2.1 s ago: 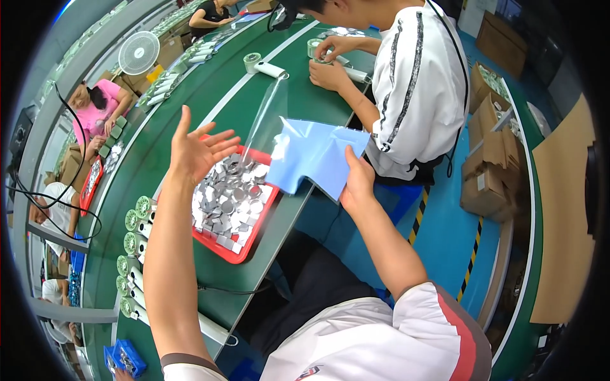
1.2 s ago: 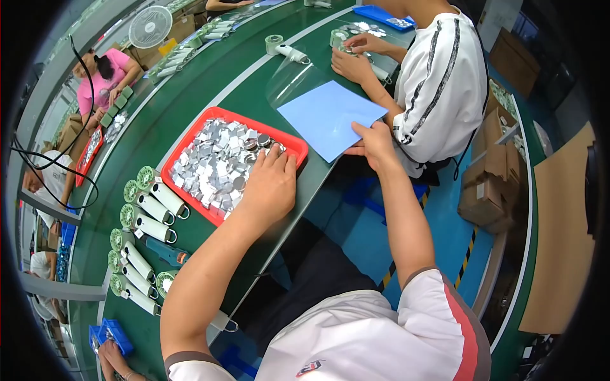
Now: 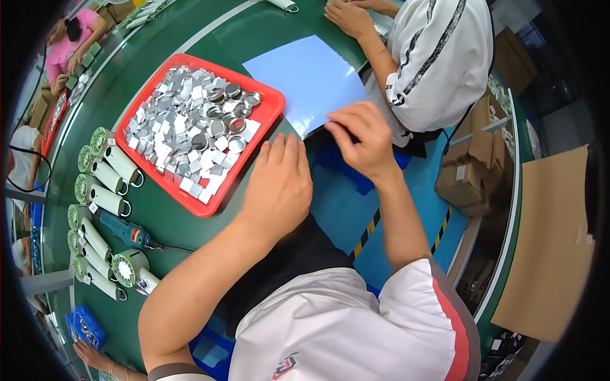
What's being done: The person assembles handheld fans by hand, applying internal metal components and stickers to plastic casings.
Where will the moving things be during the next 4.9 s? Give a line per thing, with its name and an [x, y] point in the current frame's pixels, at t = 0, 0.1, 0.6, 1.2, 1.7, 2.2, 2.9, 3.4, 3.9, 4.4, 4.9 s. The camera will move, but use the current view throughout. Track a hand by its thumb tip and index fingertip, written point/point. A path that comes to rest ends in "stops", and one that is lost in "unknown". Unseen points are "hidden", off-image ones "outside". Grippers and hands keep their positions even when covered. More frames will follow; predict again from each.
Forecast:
small blue square sticker: hidden hidden hidden hidden hidden hidden [300, 122] [338, 139] [339, 96] [331, 99] [277, 159]
left hand: [301, 180]/[297, 140] [299, 179]/[296, 140] [297, 179]/[295, 139] [296, 177]/[296, 139] [295, 176]/[297, 138] [292, 169]/[293, 139] [295, 168]/[294, 139] [300, 172]/[296, 134] [311, 165]/[303, 127] [317, 160]/[302, 121] [127, 253]/[114, 236]
right hand: [335, 119]/[336, 111] [321, 130]/[319, 113] [313, 144]/[305, 126] [312, 143]/[310, 135] [311, 143]/[311, 135] [311, 143]/[310, 134] [310, 124]/[307, 117] [345, 131]/[340, 129] [339, 96]/[337, 93] [338, 101]/[337, 96] [285, 160]/[276, 154]

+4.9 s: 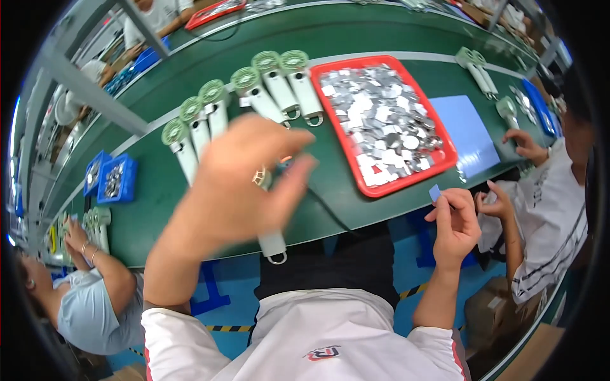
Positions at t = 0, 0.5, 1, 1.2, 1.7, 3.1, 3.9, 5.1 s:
small blue square sticker: [436, 193] [293, 183] [244, 174] [244, 180] [243, 185] [247, 178] [253, 176] [248, 177]
left hand: [294, 166]/[304, 144] [213, 194]/[233, 160] [229, 170]/[229, 153] [234, 172]/[235, 152] [236, 181]/[235, 151] [234, 180]/[232, 149] [239, 204]/[239, 186] [244, 195]/[242, 181]
right hand: [439, 198]/[438, 190] [308, 178]/[301, 171] [257, 177]/[242, 169] [258, 186]/[240, 177] [254, 189]/[235, 181] [253, 176]/[253, 170] [255, 174]/[259, 168] [246, 174]/[256, 172]

